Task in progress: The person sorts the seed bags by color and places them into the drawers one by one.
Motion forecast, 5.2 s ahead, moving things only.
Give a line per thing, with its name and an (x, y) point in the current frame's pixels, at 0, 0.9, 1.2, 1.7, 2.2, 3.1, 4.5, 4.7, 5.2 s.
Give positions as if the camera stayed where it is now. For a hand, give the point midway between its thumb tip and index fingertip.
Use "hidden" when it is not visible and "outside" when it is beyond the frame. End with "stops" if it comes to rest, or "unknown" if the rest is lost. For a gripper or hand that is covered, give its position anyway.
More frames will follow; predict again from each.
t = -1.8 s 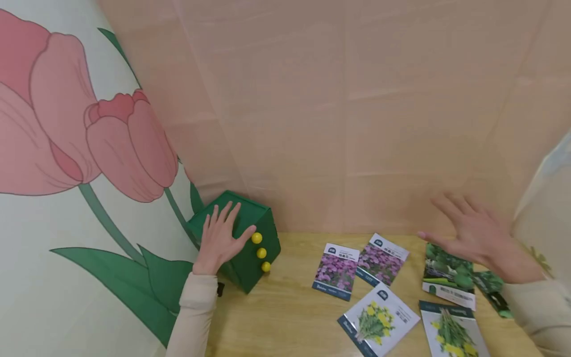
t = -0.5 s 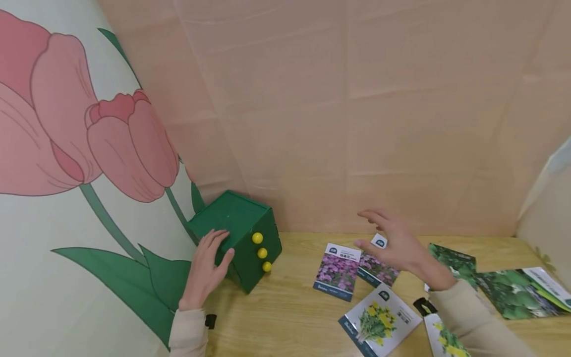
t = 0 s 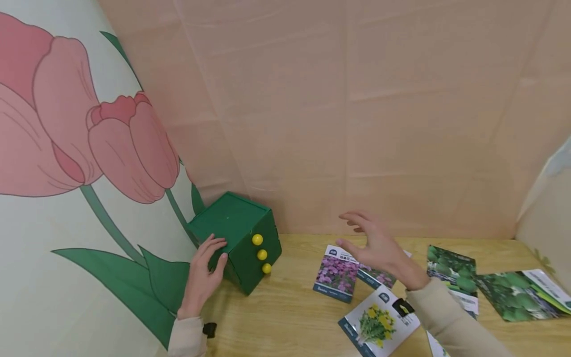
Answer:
right hand: (348, 230) (316, 232) (305, 232) (298, 233) (286, 234) (268, 241) (266, 242) (267, 243) (270, 244)

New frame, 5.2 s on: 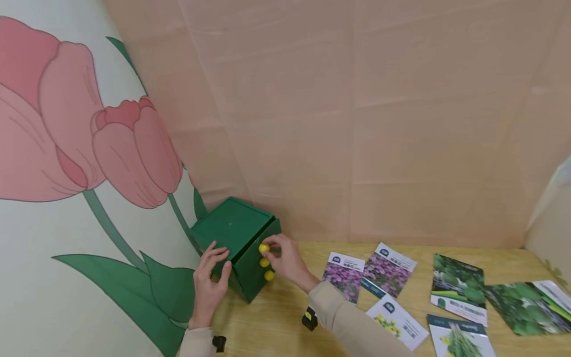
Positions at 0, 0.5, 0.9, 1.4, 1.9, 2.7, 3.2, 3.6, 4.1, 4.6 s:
green drawer with yellow knob: (257, 246) (260, 247) (260, 247) (263, 250) (265, 251) (268, 252) (269, 253) (271, 254) stops
right hand: (273, 251) (276, 252) (279, 253) (282, 256) (286, 259) (290, 261) (294, 265) (297, 266) (302, 270) (306, 272)

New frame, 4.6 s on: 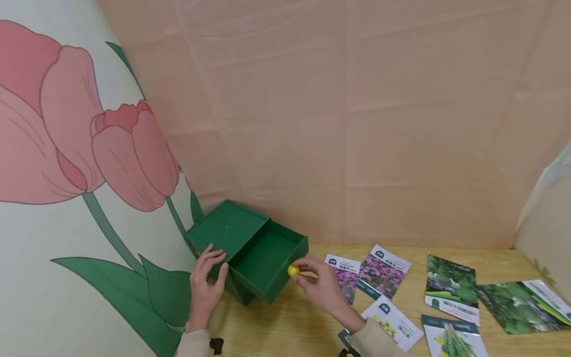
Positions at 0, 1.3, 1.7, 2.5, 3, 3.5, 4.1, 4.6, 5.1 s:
left hand: (236, 261) (236, 261) (236, 265) (253, 292) (273, 306) (294, 311) (327, 315) (352, 326) (364, 342)
right hand: (302, 273) (309, 272) (319, 272) (355, 283) (375, 293) (387, 301) (399, 308) (402, 316) (404, 322)

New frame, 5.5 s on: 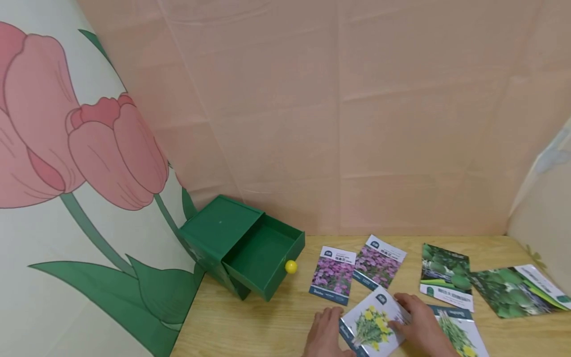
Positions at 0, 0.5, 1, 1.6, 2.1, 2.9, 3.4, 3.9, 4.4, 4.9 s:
white seed bag with yellow flowers: (376, 324) (376, 324) (375, 319) (373, 315) (369, 311) (360, 302) (350, 292) (340, 286) (329, 278) (320, 272)
left hand: (361, 334) (361, 332) (360, 330) (358, 329) (356, 325) (347, 313) (342, 313) (330, 309) (320, 302) (314, 297)
right hand: (401, 310) (410, 300) (411, 296) (410, 292) (408, 288) (407, 281) (397, 272) (386, 262) (377, 257) (370, 251)

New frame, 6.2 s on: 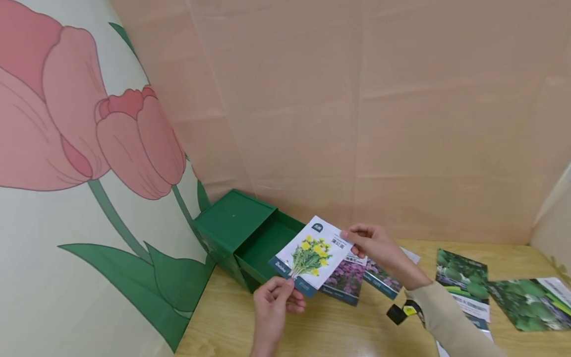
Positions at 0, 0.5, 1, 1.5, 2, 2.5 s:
white seed bag with yellow flowers: (311, 255) (299, 249) (287, 245) (280, 241) (275, 239) (270, 239)
left hand: (306, 285) (293, 277) (281, 271) (276, 265) (270, 264) (264, 261)
right hand: (352, 236) (344, 230) (331, 225) (322, 223) (317, 222) (311, 221)

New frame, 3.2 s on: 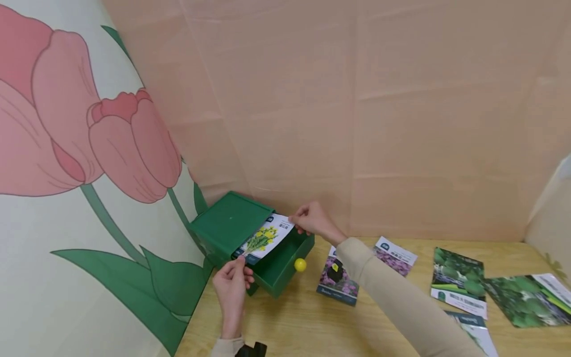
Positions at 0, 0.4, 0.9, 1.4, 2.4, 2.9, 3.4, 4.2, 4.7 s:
left hand: (255, 260) (257, 258) (259, 260) (259, 263) (266, 267) (278, 274) (302, 286) (346, 309) (378, 327)
right hand: (301, 222) (299, 222) (299, 224) (298, 224) (300, 225) (313, 229) (340, 237) (399, 261) (424, 275)

